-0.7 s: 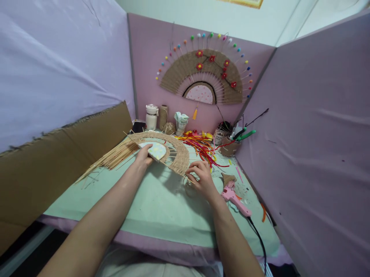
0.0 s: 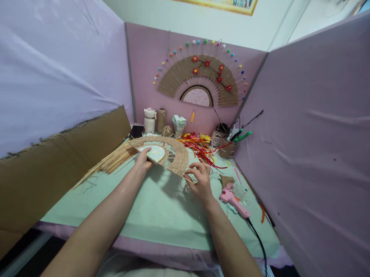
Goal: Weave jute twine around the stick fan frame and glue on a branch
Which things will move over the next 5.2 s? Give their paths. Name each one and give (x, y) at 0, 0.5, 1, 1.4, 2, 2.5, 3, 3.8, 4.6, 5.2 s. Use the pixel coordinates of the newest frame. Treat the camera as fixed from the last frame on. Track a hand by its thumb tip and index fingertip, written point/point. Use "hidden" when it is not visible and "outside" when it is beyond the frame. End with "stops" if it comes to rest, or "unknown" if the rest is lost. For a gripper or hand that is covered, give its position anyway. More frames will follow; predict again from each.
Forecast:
half-woven stick fan frame with floral center: (161, 151) (160, 146) (161, 144) (161, 145) (164, 145) (160, 142) (164, 148) (164, 150) (163, 149) (160, 149)
right hand: (185, 174)/(185, 173) (188, 174)/(187, 176) (186, 178)/(185, 179) (179, 186)/(179, 175) (182, 170)/(184, 177) (181, 172)/(180, 178) (184, 184)/(183, 188) (192, 169)/(191, 176) (193, 167)/(192, 174) (193, 171)/(195, 173)

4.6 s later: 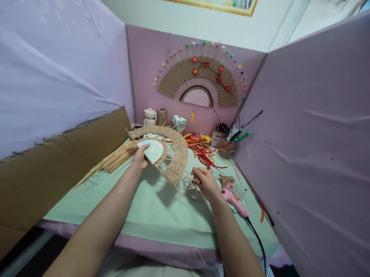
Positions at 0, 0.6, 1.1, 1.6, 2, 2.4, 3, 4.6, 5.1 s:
half-woven stick fan frame with floral center: (164, 149) (160, 149) (163, 155) (165, 157) (166, 157) (159, 157) (157, 161) hidden hidden
loose length of jute twine: (191, 185) (192, 183) (193, 183) (194, 179) (194, 178) (189, 181) (187, 180) (208, 159) (201, 175)
left hand: (151, 145)/(154, 141) (148, 145)/(151, 141) (151, 147)/(155, 144) (152, 148)/(158, 145) (154, 148)/(159, 145) (146, 149)/(151, 146) (146, 151)/(151, 148) unknown
right hand: (193, 167)/(192, 174) (192, 170)/(194, 173) (193, 172)/(193, 175) (190, 172)/(190, 175) (187, 172)/(191, 178) (185, 175)/(186, 177) (186, 175)/(184, 176) (212, 141)/(210, 144) (217, 130)/(216, 131)

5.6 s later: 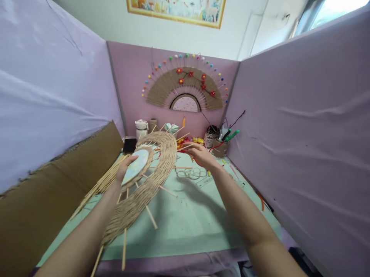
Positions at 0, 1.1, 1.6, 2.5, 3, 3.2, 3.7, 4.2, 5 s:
half-woven stick fan frame with floral center: (146, 173) (155, 180) (154, 180) (157, 183) (160, 185) (162, 189) (160, 191) (160, 197) (166, 194)
loose length of jute twine: (191, 171) (191, 178) (190, 172) (193, 173) (194, 175) (196, 175) (197, 174) (201, 172) (201, 176)
left hand: (139, 158)/(147, 156) (143, 166)/(150, 163) (143, 166)/(149, 162) (144, 168)/(150, 164) (148, 170)/(154, 166) (152, 171)/(156, 167) (154, 172)/(155, 171) (157, 175)/(157, 174) (156, 175)/(158, 173)
right hand: (189, 150)/(183, 146) (189, 166)/(190, 166) (194, 161)/(195, 161) (194, 162)/(195, 160) (189, 165)/(190, 165) (190, 164)/(191, 164) (199, 159)/(200, 160) (201, 159)/(202, 156) (196, 162)/(194, 161)

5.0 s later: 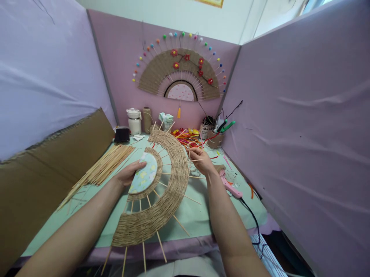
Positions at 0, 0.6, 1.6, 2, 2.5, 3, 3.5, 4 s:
half-woven stick fan frame with floral center: (158, 184) (159, 189) (160, 202) (161, 205) (162, 207) (163, 202) (163, 205) (165, 208)
loose length of jute twine: (194, 166) (191, 160) (199, 155) (196, 156) (193, 155) (191, 151) (190, 147) (193, 150)
left hand: (147, 165)/(150, 163) (151, 168)/(155, 166) (157, 178)/(163, 174) (157, 180)/(163, 176) (158, 181)/(164, 178) (156, 176)/(164, 170) (156, 179)/(165, 173) (159, 181)/(167, 176)
right hand: (189, 152)/(188, 151) (185, 153)/(185, 155) (199, 145)/(198, 145) (197, 146)/(197, 146) (192, 149)/(193, 150) (186, 151)/(186, 154) (186, 145)/(186, 148) (192, 146)/(191, 150)

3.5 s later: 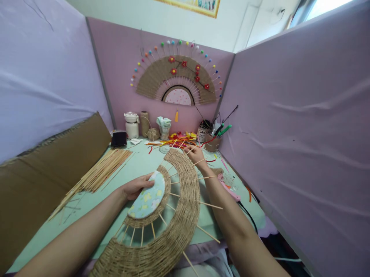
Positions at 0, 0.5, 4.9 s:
half-woven stick fan frame with floral center: (162, 212) (164, 215) (179, 215)
left hand: (154, 184)/(164, 178) (157, 187)/(166, 181) (171, 185)/(175, 179)

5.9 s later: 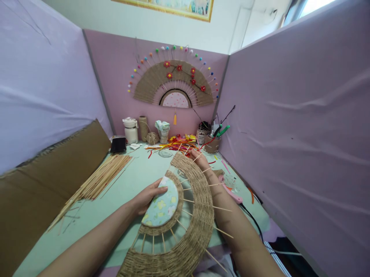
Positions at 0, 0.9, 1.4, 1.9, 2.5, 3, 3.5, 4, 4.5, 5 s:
half-woven stick fan frame with floral center: (176, 217) (176, 217) (177, 213) (174, 214) (172, 217) (172, 218) (168, 216) (169, 216) (169, 215) (167, 210)
left hand: (169, 189)/(172, 182) (170, 190)/(173, 183) (168, 185)/(168, 177) (165, 164)/(165, 163) (171, 153)/(171, 155) (174, 161)/(172, 164) (168, 157)/(166, 161) (171, 161)/(168, 162) (171, 158)/(169, 157) (170, 151)/(170, 153)
right hand: (193, 146)/(193, 145) (193, 149)/(192, 149) (185, 157)/(185, 157) (182, 160)/(181, 160) (179, 162)/(179, 161) (180, 160)/(180, 160) (187, 167)/(180, 164) (180, 171)/(179, 171) (182, 168)/(181, 169) (183, 162)/(186, 165)

